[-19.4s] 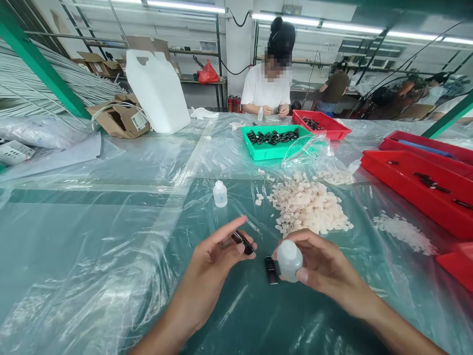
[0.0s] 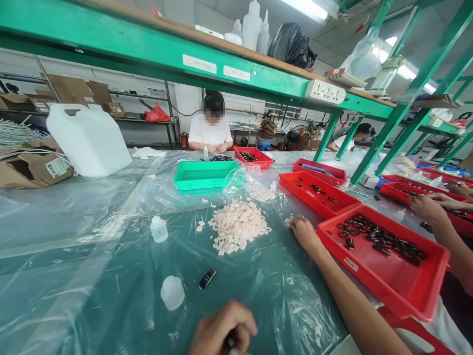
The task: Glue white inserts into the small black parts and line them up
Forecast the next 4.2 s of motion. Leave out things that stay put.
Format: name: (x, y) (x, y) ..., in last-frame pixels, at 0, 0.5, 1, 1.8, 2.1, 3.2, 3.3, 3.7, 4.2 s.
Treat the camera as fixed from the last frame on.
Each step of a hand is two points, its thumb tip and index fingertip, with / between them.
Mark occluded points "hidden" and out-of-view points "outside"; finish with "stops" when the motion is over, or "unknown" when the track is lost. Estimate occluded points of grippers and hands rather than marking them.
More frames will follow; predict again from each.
small black plastic part: hidden (230, 305) (231, 306) (237, 294) (239, 296) (238, 306) (239, 306) (237, 308) (235, 305)
small white insert: hidden hidden hidden (247, 292) (248, 294) (248, 302) stops
right hand: (286, 226)/(289, 221) (288, 226)/(289, 222) (290, 225)/(291, 222) (249, 294)/(247, 299) (252, 292)/(250, 299) (249, 295)/(248, 304) (248, 298)/(250, 305) (249, 296)/(244, 303) (248, 299)/(245, 305)

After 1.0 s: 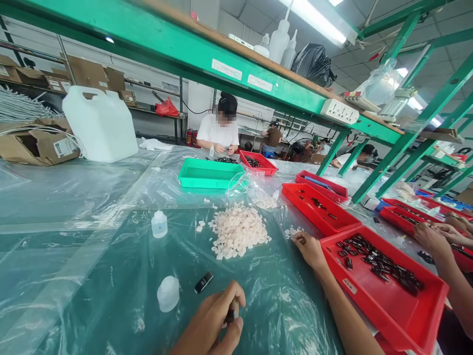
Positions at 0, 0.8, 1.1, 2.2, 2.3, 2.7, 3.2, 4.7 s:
small black plastic part: (231, 315) (237, 303) (239, 305) (239, 315) (239, 316) (238, 318) (235, 314) (237, 322)
small white insert: hidden (248, 302) (250, 304) (250, 312) (250, 313) (250, 314) (248, 311) (252, 319)
left hand: (244, 310)/(244, 315) (242, 301)/(251, 309) (243, 305)/(245, 313) (248, 312)/(245, 327) (248, 314)/(245, 329) (248, 315)/(243, 330) (247, 310)/(243, 324) (249, 320)/(244, 332)
right hand: (289, 236)/(291, 233) (252, 305)/(247, 309) (254, 303)/(250, 310) (251, 306)/(249, 315) (251, 309)/(251, 317) (252, 307)/(246, 314) (250, 309)/(246, 315) (255, 310)/(251, 316)

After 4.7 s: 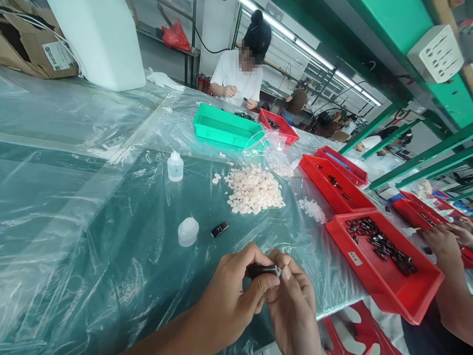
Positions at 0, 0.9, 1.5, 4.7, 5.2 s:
translucent squeeze glue bottle: (188, 232) (188, 232) (188, 232) (188, 233) (218, 211)
right hand: (282, 265)/(276, 269) (283, 268)/(279, 273) (283, 278)/(278, 279) (185, 243)/(195, 222) (213, 214)/(213, 204)

